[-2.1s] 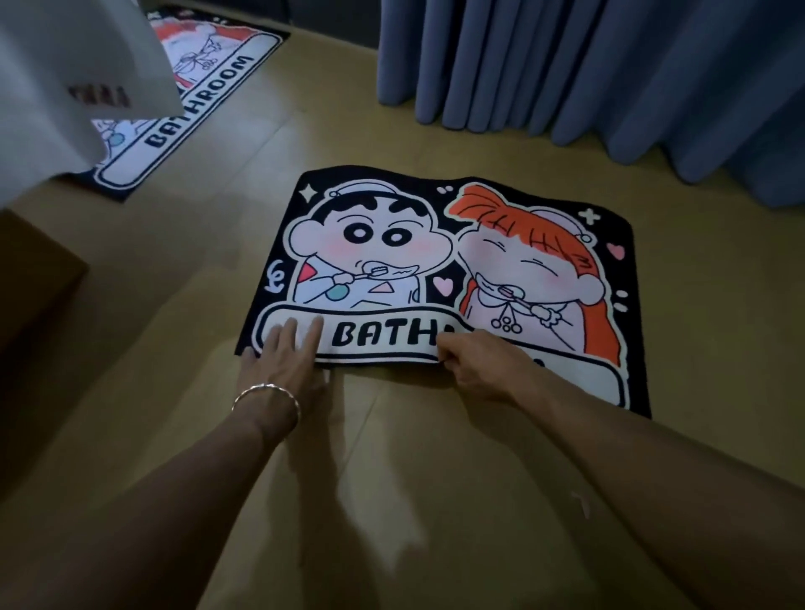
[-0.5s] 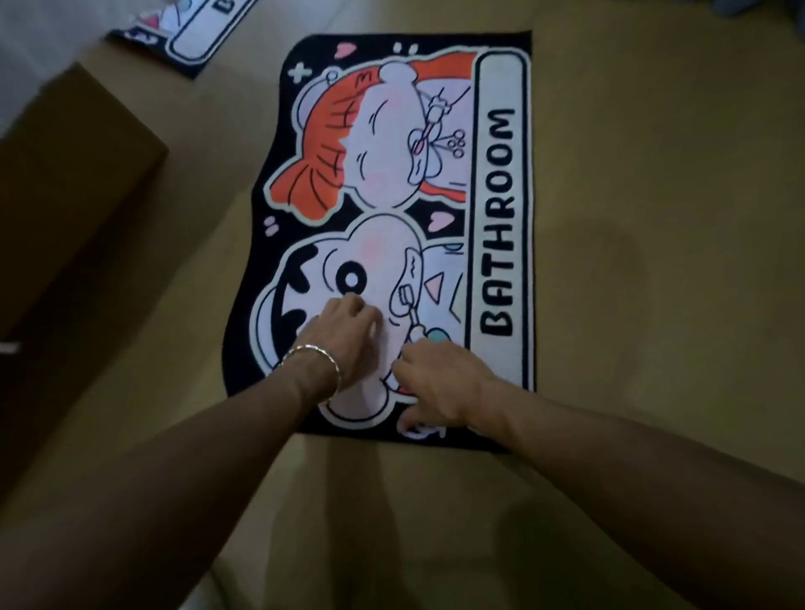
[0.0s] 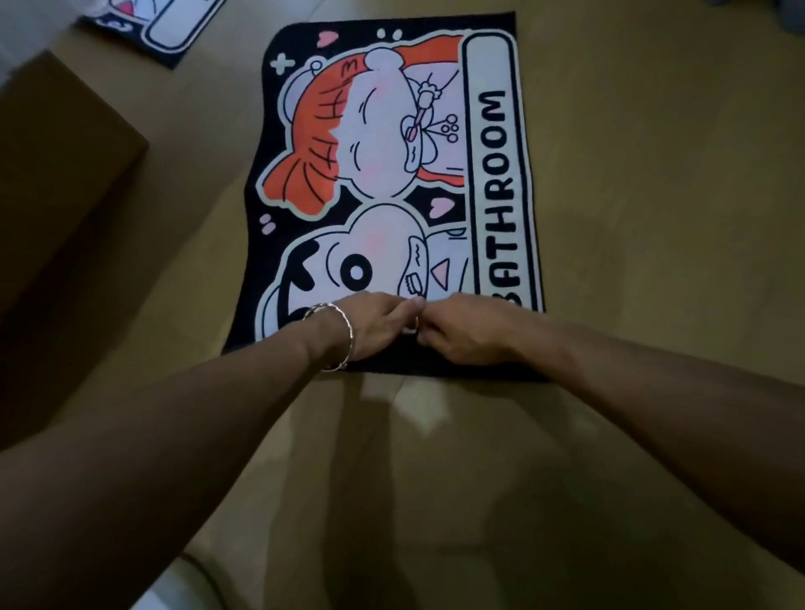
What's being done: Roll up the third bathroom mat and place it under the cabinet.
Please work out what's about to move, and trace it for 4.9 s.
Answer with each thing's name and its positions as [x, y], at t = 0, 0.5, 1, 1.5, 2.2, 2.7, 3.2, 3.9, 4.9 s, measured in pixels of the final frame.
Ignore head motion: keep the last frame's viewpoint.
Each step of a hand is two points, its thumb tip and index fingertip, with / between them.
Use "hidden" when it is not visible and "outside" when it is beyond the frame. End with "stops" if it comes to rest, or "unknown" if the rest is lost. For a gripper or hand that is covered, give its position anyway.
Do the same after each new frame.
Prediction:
cartoon bathroom mat: [392, 208] [403, 200] [398, 203] [400, 197] [408, 203] [421, 210] [426, 207] [419, 206] [423, 216]
left hand: [426, 298]/[419, 328] [423, 347]/[427, 319] [410, 335]/[400, 328] [400, 328]/[401, 321] [413, 332]/[418, 315] [422, 339]/[432, 314] [424, 336]/[426, 316] stops
right hand: [414, 329]/[417, 335] [438, 323]/[437, 325] [432, 333]/[433, 330] [448, 338]/[441, 325] [449, 349]/[442, 333] [441, 345]/[442, 339] [449, 345]/[448, 332] [455, 341]/[442, 319] [451, 334]/[440, 309]

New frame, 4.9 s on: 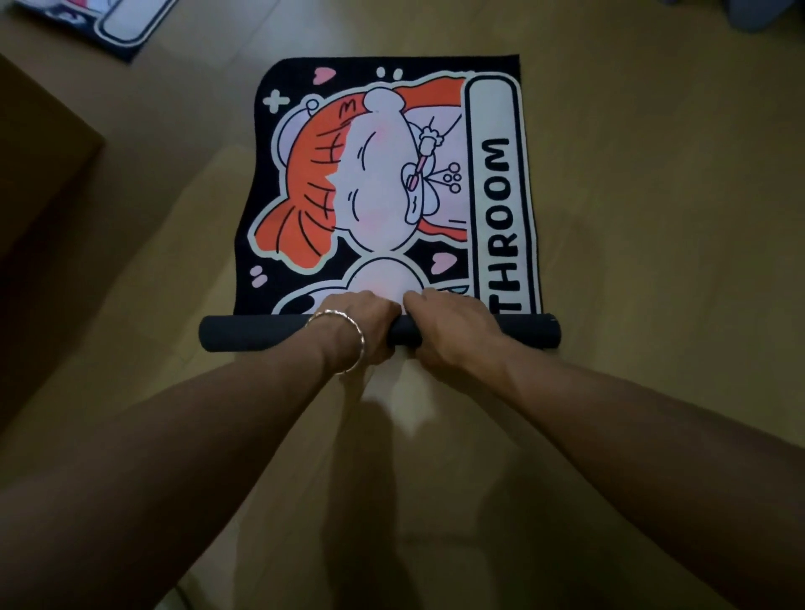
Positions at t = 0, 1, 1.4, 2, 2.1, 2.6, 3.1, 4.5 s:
cartoon bathroom mat: [387, 220] [397, 213] [397, 217] [397, 221] [392, 225] [391, 229] [395, 233] [407, 243]
left hand: [393, 334]/[393, 317] [365, 319]/[370, 289] [352, 326]/[362, 299] [323, 319]/[334, 295] [331, 325]/[337, 303] [333, 328]/[337, 306] [347, 335]/[349, 313] [358, 327]/[366, 292]
right hand: [419, 337]/[407, 312] [434, 325]/[426, 302] [456, 331]/[443, 304] [459, 346]/[444, 310] [457, 336]/[444, 300] [457, 332]/[448, 298] [462, 331]/[455, 295] [463, 341]/[456, 304]

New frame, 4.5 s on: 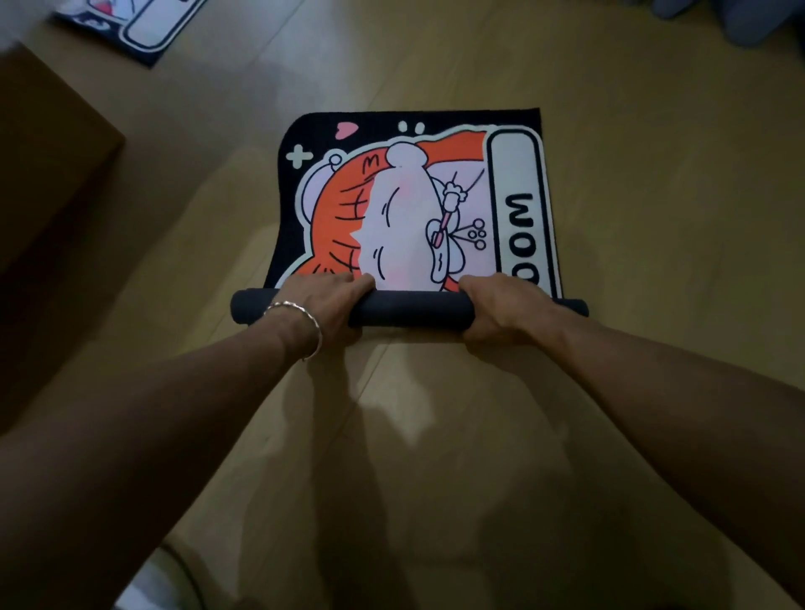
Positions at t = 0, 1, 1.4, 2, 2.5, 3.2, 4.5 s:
cartoon bathroom mat: [413, 239] [407, 249] [407, 252] [409, 259] [415, 263] [430, 245] [436, 263]
left hand: [365, 318]/[373, 285] [370, 324]/[376, 297] [374, 334]/[378, 304] [374, 326]/[377, 298] [385, 337]/[393, 298] [386, 300]/[399, 260] [415, 324]/[425, 285]
right hand: [465, 334]/[458, 298] [459, 329]/[449, 293] [460, 329]/[452, 295] [455, 331]/[447, 294] [460, 326]/[452, 290] [470, 298]/[461, 256] [460, 319]/[451, 286]

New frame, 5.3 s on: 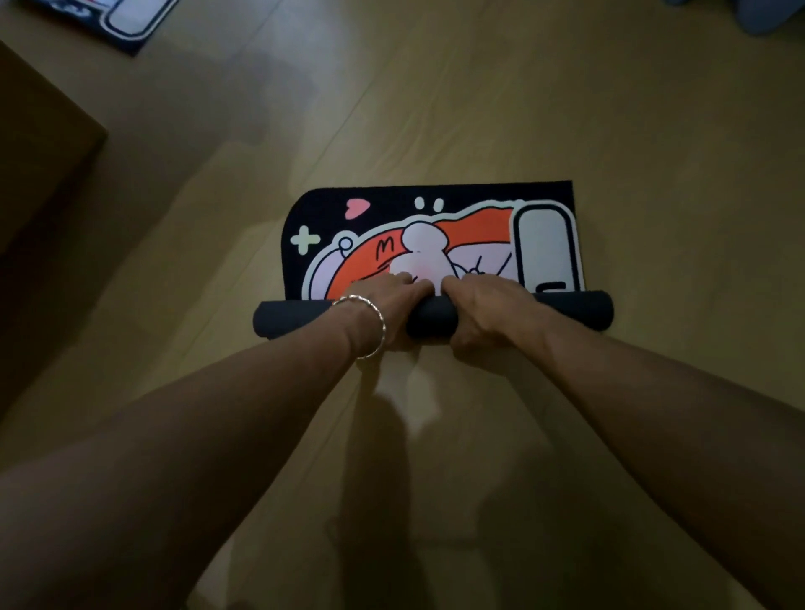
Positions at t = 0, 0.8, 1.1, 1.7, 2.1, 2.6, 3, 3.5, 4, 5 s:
cartoon bathroom mat: [431, 279] [430, 297] [429, 305] [425, 312] [422, 318] [423, 326] [420, 329] [420, 328] [420, 336] [470, 180]
left hand: [419, 336]/[428, 294] [417, 349]/[425, 305] [416, 350]/[426, 310] [414, 358]/[414, 322] [416, 360]/[420, 313] [415, 361]/[414, 317] [409, 363]/[412, 310] [409, 355]/[414, 305] [408, 362]/[416, 304] [503, 139]/[462, 156]
right hand: [456, 340]/[443, 301] [447, 360]/[440, 314] [446, 359]/[435, 313] [437, 365]/[429, 318] [439, 362]/[428, 317] [439, 364]/[431, 318] [437, 368]/[427, 316] [440, 356]/[433, 306] [432, 366]/[431, 317] [500, 180]/[501, 155]

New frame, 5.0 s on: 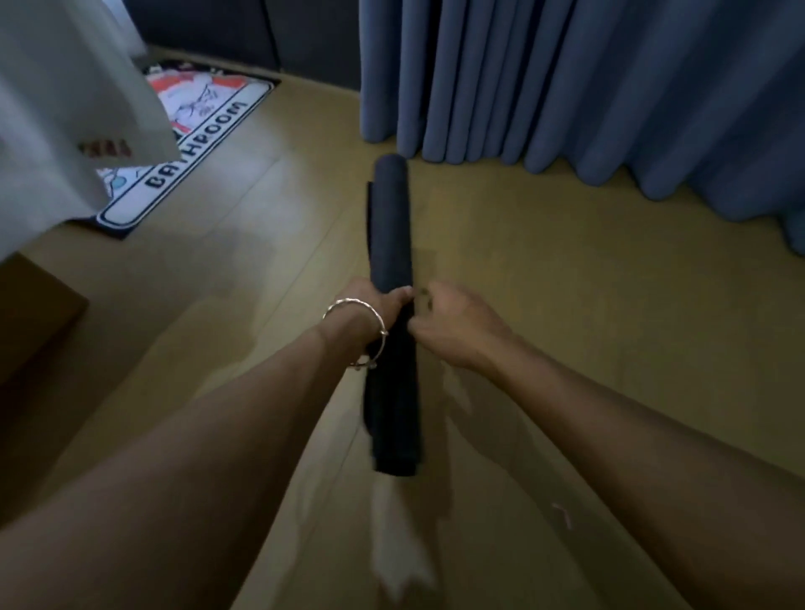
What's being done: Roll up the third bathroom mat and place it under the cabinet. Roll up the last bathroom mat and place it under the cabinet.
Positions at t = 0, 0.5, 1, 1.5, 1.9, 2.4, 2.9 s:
cartoon bathroom mat: [394, 317] [545, 286] outside outside outside outside hidden
left hand: [414, 285]/[389, 298] [557, 262]/[544, 280] [768, 421]/[801, 361] outside [774, 445]/[784, 380] [548, 357]/[542, 341] [502, 390]/[494, 354]
right hand: [414, 316]/[415, 296] [538, 318]/[554, 259] [795, 365]/outside outside [769, 385]/[790, 352] [539, 349]/[534, 317] [498, 345]/[492, 288]

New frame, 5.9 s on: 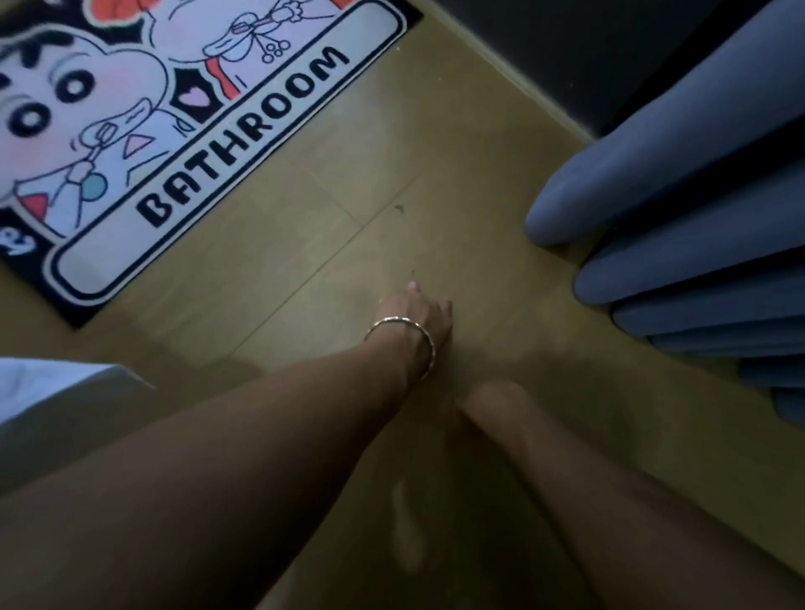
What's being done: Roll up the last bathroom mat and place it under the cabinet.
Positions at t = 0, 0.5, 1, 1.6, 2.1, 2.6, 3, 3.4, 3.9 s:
cartoon bathroom mat: [170, 101] [170, 101] [170, 101] [183, 86] [226, 94] [248, 109] [294, 136] [339, 181] [329, 164]
left hand: [439, 310]/[424, 289] [357, 338]/[339, 254] [131, 311]/[118, 268] [120, 294]/[96, 265] [255, 292]/[268, 275] [305, 315]/[304, 292] [350, 334]/[347, 311] [457, 334]/[454, 322] [374, 313]/[372, 305]
right hand: [465, 425]/[470, 422] [389, 266]/[395, 214] [361, 252]/[381, 216] [388, 221]/[396, 214] [327, 269]/[310, 232] [349, 297]/[329, 300] [439, 305]/[438, 307] [474, 332]/[471, 326] [402, 297]/[403, 304]

